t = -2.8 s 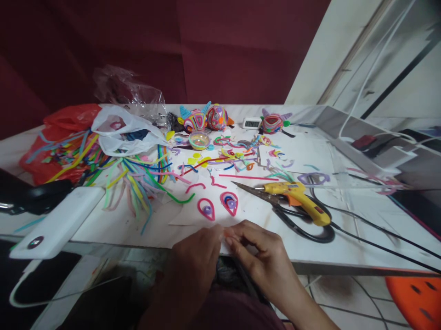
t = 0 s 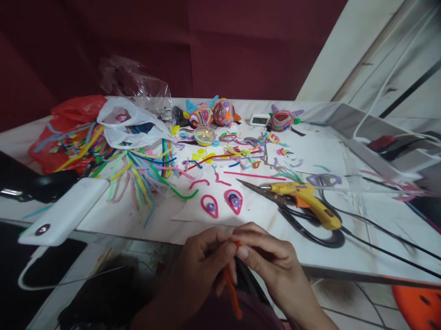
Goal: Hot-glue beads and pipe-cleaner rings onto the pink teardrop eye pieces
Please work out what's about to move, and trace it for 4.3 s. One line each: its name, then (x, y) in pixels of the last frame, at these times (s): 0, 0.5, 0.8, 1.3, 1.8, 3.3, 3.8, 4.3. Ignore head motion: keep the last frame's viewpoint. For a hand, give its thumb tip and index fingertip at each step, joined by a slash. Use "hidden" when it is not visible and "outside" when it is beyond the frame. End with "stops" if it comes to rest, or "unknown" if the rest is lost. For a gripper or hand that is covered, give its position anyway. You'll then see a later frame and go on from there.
orange pipe cleaner: (232, 289) (241, 258) (241, 271) (250, 275) (260, 235) (256, 222) stops
left hand: (237, 241)/(236, 259) (218, 233)/(218, 243) (225, 237)/(225, 244) (220, 248)/(227, 238) (206, 213)/(206, 200) (209, 216)/(205, 199) (207, 227)/(208, 211) (210, 231)/(213, 214)
right hand: (237, 250)/(229, 244) (240, 224)/(236, 229) (229, 233)/(233, 226) (232, 239)/(233, 251) (256, 217)/(251, 223) (303, 206)/(309, 206) (301, 196)/(304, 205) unknown

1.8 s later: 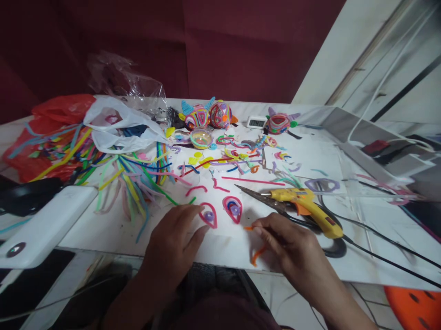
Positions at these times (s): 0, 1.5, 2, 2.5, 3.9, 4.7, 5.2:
orange pipe cleaner: (262, 247) (258, 231) stops
yellow hot glue gun: (305, 201) (300, 199) (297, 198) hidden hidden (238, 174) (245, 171)
left hand: (205, 226)/(204, 211) (208, 227)/(204, 209) (206, 240)/(207, 223) (209, 244)/(212, 226) (215, 260)/(213, 229) (212, 251)/(211, 227) (191, 187)/(200, 176)
right hand: (258, 230)/(253, 235) (304, 214)/(310, 213) (302, 205)/(304, 212) unknown

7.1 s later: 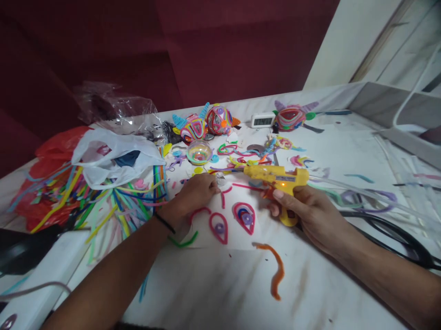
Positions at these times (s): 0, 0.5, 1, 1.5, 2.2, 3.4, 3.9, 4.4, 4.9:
yellow hot glue gun: (279, 179) (272, 180) (259, 183) (263, 192) (261, 198) (251, 200) stops
left hand: (216, 188)/(213, 193) (215, 204)/(216, 204) (203, 210)/(212, 215) (227, 253)/(218, 222) (223, 244)/(215, 222) (222, 242)/(215, 220) stops
right hand: (271, 192)/(271, 207) (265, 192)/(269, 209) (252, 196)/(258, 212) (255, 207)/(266, 220) (256, 214)/(264, 220) (248, 214)/(270, 224) (241, 218)/(265, 222) (242, 212)/(268, 221) (245, 212)/(270, 219)

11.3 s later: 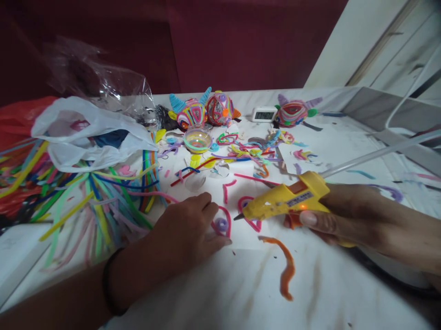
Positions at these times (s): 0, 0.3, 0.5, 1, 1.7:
yellow hot glue gun: hidden hidden (290, 205) (289, 211) (294, 220)

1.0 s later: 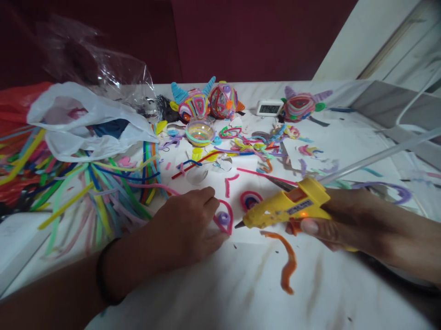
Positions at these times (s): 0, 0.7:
yellow hot glue gun: (294, 205) (299, 215)
right hand: (300, 226)/(300, 234) (306, 239)/(292, 231)

